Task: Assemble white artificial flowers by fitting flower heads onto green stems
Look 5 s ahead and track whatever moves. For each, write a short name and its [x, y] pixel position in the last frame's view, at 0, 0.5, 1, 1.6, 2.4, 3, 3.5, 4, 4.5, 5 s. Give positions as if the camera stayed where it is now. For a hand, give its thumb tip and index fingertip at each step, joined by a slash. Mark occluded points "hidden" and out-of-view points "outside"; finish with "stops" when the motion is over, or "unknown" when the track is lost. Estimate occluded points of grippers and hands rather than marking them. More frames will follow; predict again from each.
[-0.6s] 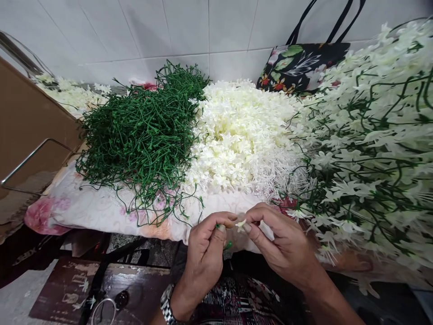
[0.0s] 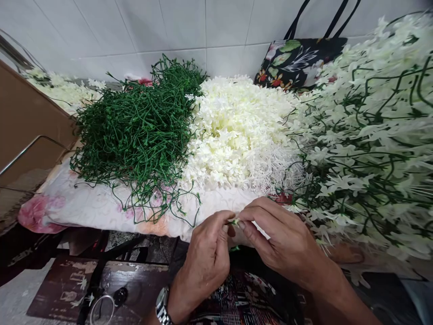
green plastic stem: [229, 222] [228, 222] [228, 221] [226, 221] [226, 223] [222, 223] [220, 230] [202, 216] [197, 214] [198, 213]
white flower head: [237, 221] [233, 220] [233, 221] [230, 220] [232, 224] [228, 223] [214, 217] [199, 210] [184, 202] [189, 203]
left hand: [224, 225]/[238, 219] [223, 221]/[230, 230] [223, 222]/[230, 231] [224, 221]/[228, 230] [226, 222]/[231, 230] [223, 223]/[227, 231] [216, 222]/[214, 222] [220, 220]/[225, 224] [198, 213]/[203, 214] [198, 212]/[206, 213]
right hand: [245, 219]/[239, 227] [238, 218]/[234, 225] [236, 218]/[234, 226] [233, 222]/[230, 224] [240, 221]/[237, 230] [235, 221]/[230, 227] [237, 234]/[228, 238] [221, 229]/[204, 230] [210, 191]/[205, 193] [201, 182]/[202, 189]

